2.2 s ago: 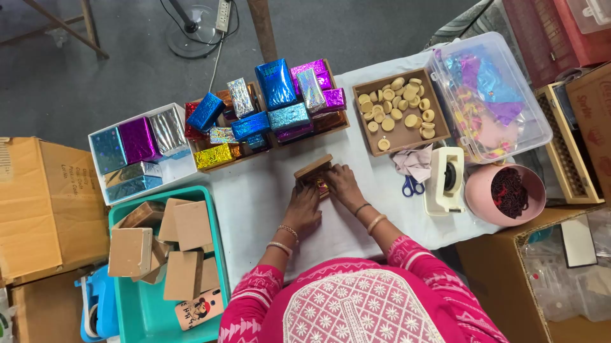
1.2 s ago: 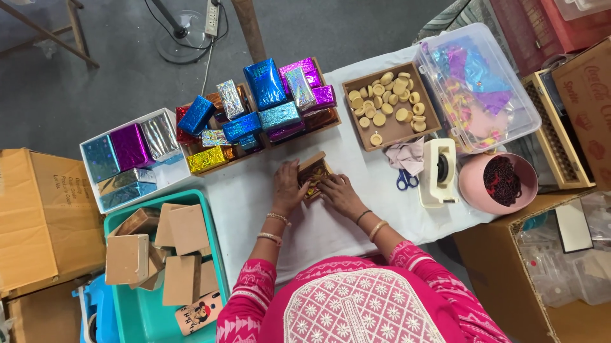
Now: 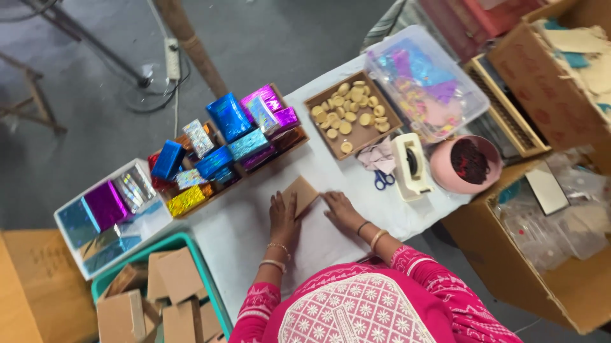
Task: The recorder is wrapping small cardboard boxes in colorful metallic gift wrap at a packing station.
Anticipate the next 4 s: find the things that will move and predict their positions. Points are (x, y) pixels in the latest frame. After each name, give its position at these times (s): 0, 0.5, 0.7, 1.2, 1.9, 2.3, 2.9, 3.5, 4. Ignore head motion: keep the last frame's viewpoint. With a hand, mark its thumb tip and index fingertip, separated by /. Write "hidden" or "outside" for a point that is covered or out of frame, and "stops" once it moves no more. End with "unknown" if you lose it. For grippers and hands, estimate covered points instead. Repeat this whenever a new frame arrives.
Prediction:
light blue and silver foil sheet: (427, 72) (427, 72) (427, 72) (427, 72) (427, 72) (427, 72) (413, 84) (404, 90) (402, 93)
clear plastic container with hinged lid: (426, 86) (426, 86) (426, 86) (431, 94) (441, 83) (443, 82) (441, 84) (442, 83) (446, 82)
left hand: (299, 218)/(294, 190) (297, 222)/(292, 195) (297, 226)/(292, 201) (336, 190)/(331, 180) (403, 113)/(398, 96) (415, 105)/(415, 96) (414, 99)/(406, 93) (406, 105)/(407, 97) (407, 103)/(409, 90)
right hand: (325, 213)/(321, 193) (355, 241)/(345, 224) (366, 223)/(361, 218) (426, 163)/(434, 143) (456, 137)/(458, 129) (456, 139)/(458, 131) (453, 143)/(455, 134) (466, 133)/(468, 127) (514, 101)/(518, 100)

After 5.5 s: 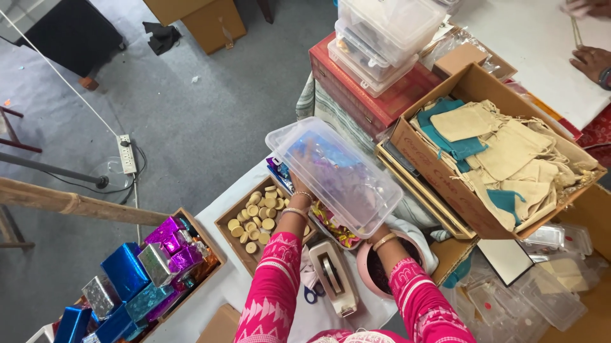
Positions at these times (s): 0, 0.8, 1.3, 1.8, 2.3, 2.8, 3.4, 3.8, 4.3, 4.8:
light blue and silver foil sheet: (320, 167) (308, 176) (307, 176) (301, 170) (279, 180) (254, 196) (324, 274) (327, 275) (322, 278) (287, 317)
clear plastic container with hinged lid: (333, 179) (334, 178) (333, 179) (330, 185) (334, 191) (336, 187) (335, 186) (330, 181) stops
left hand: (318, 159)/(308, 139) (326, 184)/(325, 183) (321, 180)/(318, 176) (270, 153)/(268, 150) (235, 180)/(242, 180) (204, 205)/(207, 209) (297, 234)/(298, 206) (311, 230)/(312, 204) (289, 231)/(293, 229) (219, 286)/(223, 290)
right hand: (339, 206)/(333, 195) (336, 205)/(334, 192) (340, 210)/(343, 192) (326, 206)/(333, 184) (343, 214)/(340, 201) (348, 206)/(347, 196) (334, 216)/(342, 197) (334, 265)/(332, 249) (323, 293)/(321, 259) (308, 304)/(293, 288)

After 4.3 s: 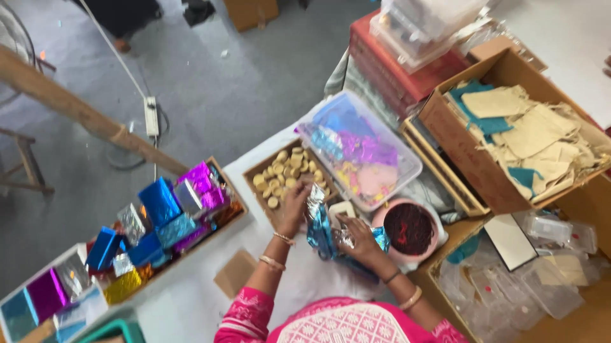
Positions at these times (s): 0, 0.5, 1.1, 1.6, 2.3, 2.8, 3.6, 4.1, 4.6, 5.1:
light blue and silver foil sheet: (336, 234) (299, 264) (252, 307) (246, 323) (233, 301) (244, 296) (236, 279) (242, 274) (235, 276) (244, 270)
left hand: (310, 188)/(313, 186) (241, 225)/(243, 230) (185, 284)/(185, 287) (219, 285)/(211, 285) (190, 286)/(185, 282) (194, 291)/(195, 289) (202, 289)/(196, 289) (216, 300)/(214, 290) (198, 319)/(199, 311) (253, 270)/(247, 251)
right hand: (337, 245)/(338, 215) (325, 250)/(307, 239) (287, 287)/(267, 269) (259, 318)/(254, 284) (247, 268)/(255, 267) (239, 255)/(239, 249) (246, 244)/(236, 239) (245, 252)/(246, 246) (242, 258)/(235, 244) (270, 249)/(263, 245)

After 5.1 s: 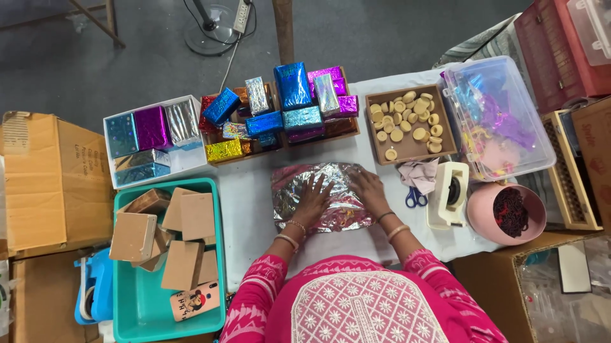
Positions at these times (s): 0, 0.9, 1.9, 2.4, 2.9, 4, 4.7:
small brown cardboard box: hidden hidden hidden (351, 202) (389, 200) (345, 166) (322, 184)
light blue and silver foil sheet: (323, 197) (321, 200) (317, 198) (303, 204) (312, 196) (329, 197) (324, 195)
left hand: (331, 200)/(333, 181) (326, 204)/(325, 183) (324, 206)/(322, 183) (321, 203)/(321, 189) (332, 198)/(321, 178) (321, 188)/(304, 170) (300, 195)/(290, 189)
right hand: (352, 188)/(348, 182) (357, 173)/(349, 169) (344, 172)/(344, 166) (353, 210)/(359, 198) (392, 204)/(402, 195) (353, 170)/(356, 166) (332, 200)/(327, 188)

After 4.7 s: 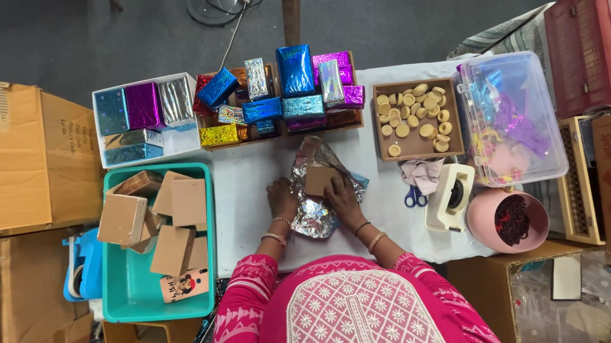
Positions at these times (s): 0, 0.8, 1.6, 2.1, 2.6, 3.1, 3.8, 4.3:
left hand: (297, 188)/(288, 181) (309, 203)/(300, 187) (319, 201)/(315, 173) (323, 204)/(316, 173) (324, 192)/(313, 167) (316, 155)/(315, 152) (317, 170)/(315, 167) (315, 198)/(317, 195)
right hand: (331, 197)/(326, 185) (348, 180)/(350, 169) (351, 182)/(350, 172) (345, 192)/(347, 173) (341, 188)/(347, 168) (344, 188)/(350, 169) (348, 186)/(354, 171) (361, 188)/(359, 177)

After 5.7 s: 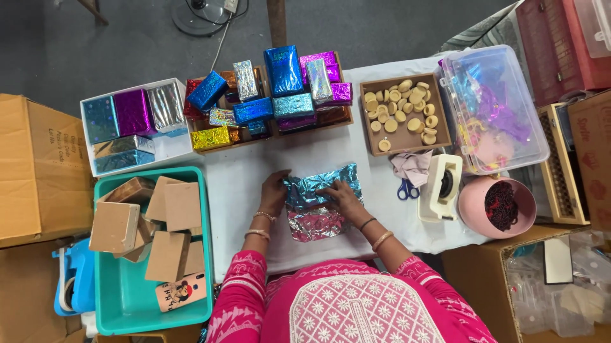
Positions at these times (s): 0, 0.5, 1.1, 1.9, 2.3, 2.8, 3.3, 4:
left hand: (285, 185)/(289, 170) (281, 188)/(288, 181) (318, 198)/(319, 184) (319, 198)/(317, 188) stops
right hand: (325, 207)/(317, 191) (326, 206)/(317, 191) (327, 204)/(321, 191) (328, 187)/(323, 177) (326, 194)/(323, 178) (328, 203)/(330, 190) (325, 196)/(327, 185) (327, 188)/(324, 176)

